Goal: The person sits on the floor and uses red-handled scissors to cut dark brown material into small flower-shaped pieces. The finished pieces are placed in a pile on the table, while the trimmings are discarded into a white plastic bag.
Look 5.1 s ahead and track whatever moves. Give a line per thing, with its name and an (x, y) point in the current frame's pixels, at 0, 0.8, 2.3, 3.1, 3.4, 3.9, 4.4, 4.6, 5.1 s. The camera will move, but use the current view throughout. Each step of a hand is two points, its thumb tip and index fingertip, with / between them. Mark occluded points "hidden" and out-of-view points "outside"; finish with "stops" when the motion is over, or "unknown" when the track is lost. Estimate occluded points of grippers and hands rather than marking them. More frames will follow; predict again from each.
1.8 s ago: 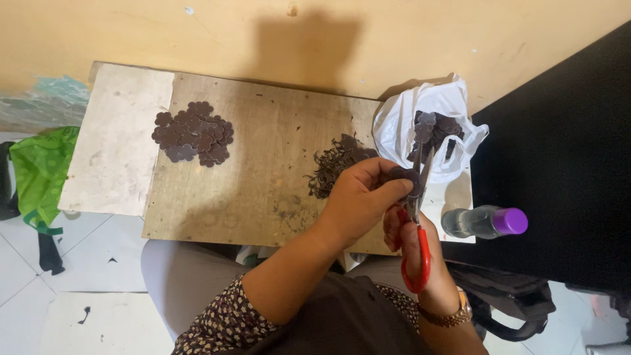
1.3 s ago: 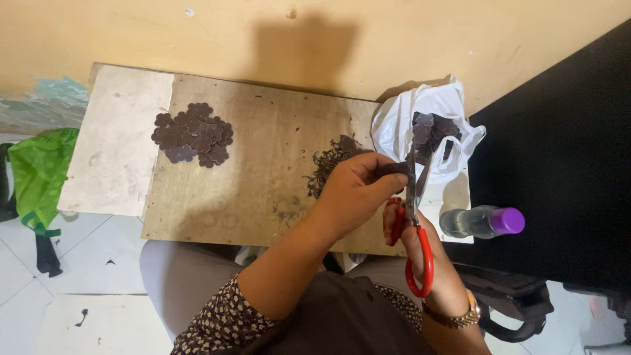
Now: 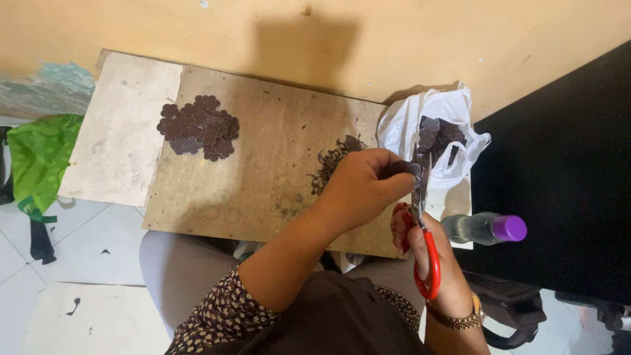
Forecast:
dark brown flower-shaped piece: (405, 174) (415, 171) (408, 184) (416, 187) (419, 183) (406, 193) (412, 195) (414, 197) (406, 199)
left hand: (409, 181)/(408, 181) (420, 182)/(421, 183) (412, 198)/(409, 197) (415, 201)/(411, 195) (415, 187)/(414, 181) (405, 197)/(405, 194) (412, 197)/(412, 198) (413, 201)/(413, 201) (406, 203)/(406, 201)
right hand: (419, 231)/(397, 239) (423, 229)/(395, 226) (419, 241)/(401, 243) (425, 243)/(406, 245) (430, 239)/(397, 218) (400, 236)/(383, 214) (427, 246)/(390, 219) (431, 247)/(393, 223) (424, 252)/(393, 243)

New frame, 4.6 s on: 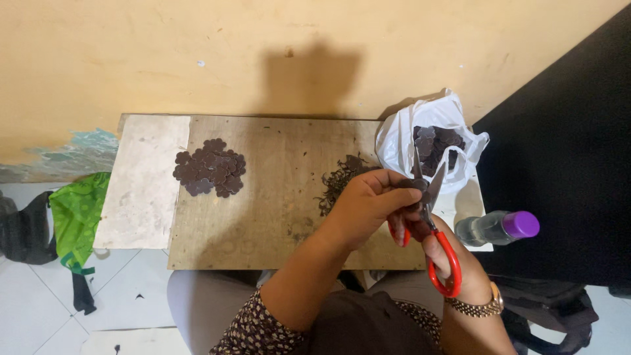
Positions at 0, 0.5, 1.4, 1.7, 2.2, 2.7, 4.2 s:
dark brown flower-shaped piece: (414, 189) (405, 192) (413, 198) (415, 193) (413, 193) (405, 193) (402, 173)
left hand: (413, 193)/(414, 195) (406, 196)/(406, 194) (412, 202)/(412, 202) (415, 199)/(413, 197) (410, 196)/(412, 190) (406, 194)/(406, 190) (408, 181)/(409, 181)
right hand: (437, 239)/(397, 221) (431, 245)/(401, 243) (431, 245)/(392, 233) (423, 235)/(392, 225) (423, 236)/(400, 234) (419, 236)/(405, 241) (411, 225)/(398, 237)

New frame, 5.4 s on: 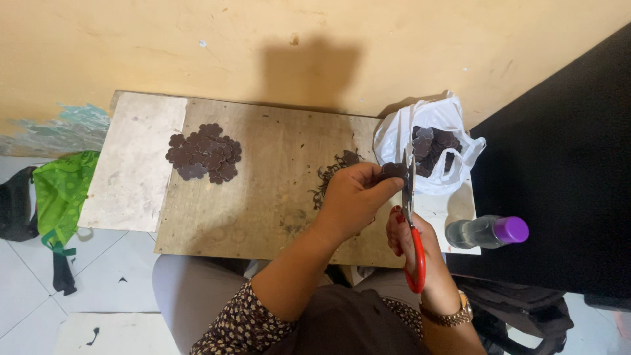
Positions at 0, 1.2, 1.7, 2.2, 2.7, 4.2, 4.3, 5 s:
red-handled scissors: (408, 217) (407, 220) (411, 225) (407, 226) (409, 222) (383, 229) (382, 229) (393, 208)
dark brown flower-shaped piece: (394, 174) (389, 181) (393, 184) (395, 184) (397, 181) (368, 185) (369, 184) (381, 170)
left hand: (398, 183)/(395, 186) (395, 190)/(391, 191) (397, 195)/(392, 195) (399, 196)/(392, 197) (399, 192)/(399, 192) (371, 194)/(370, 191) (373, 193)/(372, 189) (383, 178)/(381, 174)
right hand: (404, 223)/(391, 231) (408, 236)/(394, 247) (412, 238)/(402, 250) (409, 242)/(395, 251) (407, 238)/(396, 247) (368, 242)/(367, 243) (368, 240)/(365, 240) (381, 225)/(370, 217)

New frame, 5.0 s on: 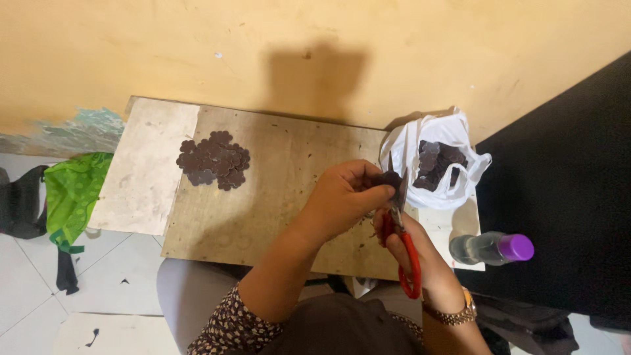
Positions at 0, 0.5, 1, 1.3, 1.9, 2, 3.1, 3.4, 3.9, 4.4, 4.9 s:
red-handled scissors: (397, 221) (392, 221) (389, 224) (372, 231) (380, 235) (388, 233) (391, 231) (397, 231) (398, 233) (397, 232) (404, 234)
dark brown flower-shaped piece: (387, 183) (381, 187) (377, 189) (366, 194) (370, 192) (377, 193) (383, 197) (387, 198) (387, 199) (386, 197) (396, 203)
left hand: (389, 191)/(387, 187) (383, 193)/(382, 189) (379, 197)/(381, 192) (368, 200)/(367, 195) (376, 200)/(376, 193) (382, 203)/(382, 196) (384, 206)/(380, 203) (388, 207)/(384, 205) (389, 208)/(387, 206) (388, 208)/(387, 205) (398, 210)/(395, 209)
right hand: (386, 237)/(374, 229) (384, 235)/(370, 232) (376, 240)/(367, 227) (357, 244)/(360, 236) (369, 243)/(367, 232) (377, 244)/(370, 236) (381, 245)/(370, 235) (394, 246)/(369, 236) (394, 250)/(369, 234) (396, 249)/(376, 243) (410, 257)/(375, 228)

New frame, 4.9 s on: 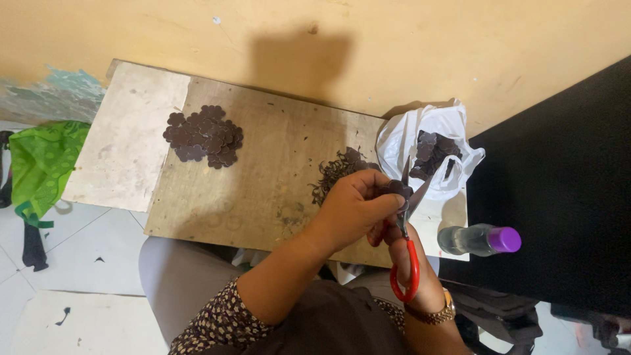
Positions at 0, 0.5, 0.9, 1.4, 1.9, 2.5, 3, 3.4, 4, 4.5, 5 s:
dark brown flower-shaped piece: (397, 192) (398, 194) (396, 193) (394, 189) (389, 186) (382, 180) (379, 184) (380, 186) (391, 180) stops
left hand: (399, 200)/(395, 198) (401, 200)/(400, 196) (399, 199)/(399, 194) (397, 194)/(396, 192) (391, 192)/(390, 187) (387, 187)/(389, 183) (383, 190)/(381, 192) (384, 192)/(382, 195) (393, 193)/(393, 195) stops
right hand: (408, 247)/(372, 217) (407, 241)/(372, 217) (406, 237)/(371, 218) (400, 227)/(374, 226) (399, 223)/(381, 235) (397, 230)/(373, 234) (394, 236)/(377, 244) (393, 233)/(378, 246) (399, 231)/(370, 226) (390, 228)/(376, 239) (397, 230)/(380, 241)

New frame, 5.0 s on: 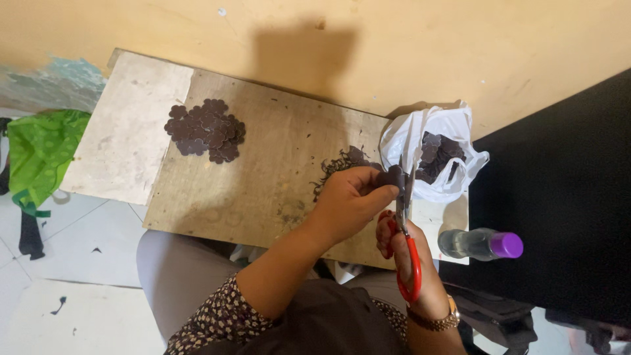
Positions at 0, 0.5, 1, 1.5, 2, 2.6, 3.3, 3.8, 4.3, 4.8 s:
dark brown flower-shaped piece: (391, 178) (391, 177) (392, 182) (390, 183) (391, 187) (394, 190) (398, 200) (394, 201) (396, 198) (391, 196)
left hand: (394, 191)/(394, 193) (392, 189)/(390, 193) (392, 195)/(388, 194) (389, 194)/(385, 196) (388, 198)/(388, 196) (396, 201)/(394, 195) (401, 207)/(398, 204) (397, 204)/(394, 200) (398, 203)/(397, 200) (394, 197)/(392, 192)
right hand: (401, 232)/(382, 241) (398, 232)/(384, 243) (399, 235)/(382, 243) (396, 234)/(387, 247) (388, 238)/(380, 243) (406, 242)/(374, 235) (408, 247)/(372, 229) (402, 251)/(374, 242) (409, 242)/(376, 235) (402, 232)/(382, 243)

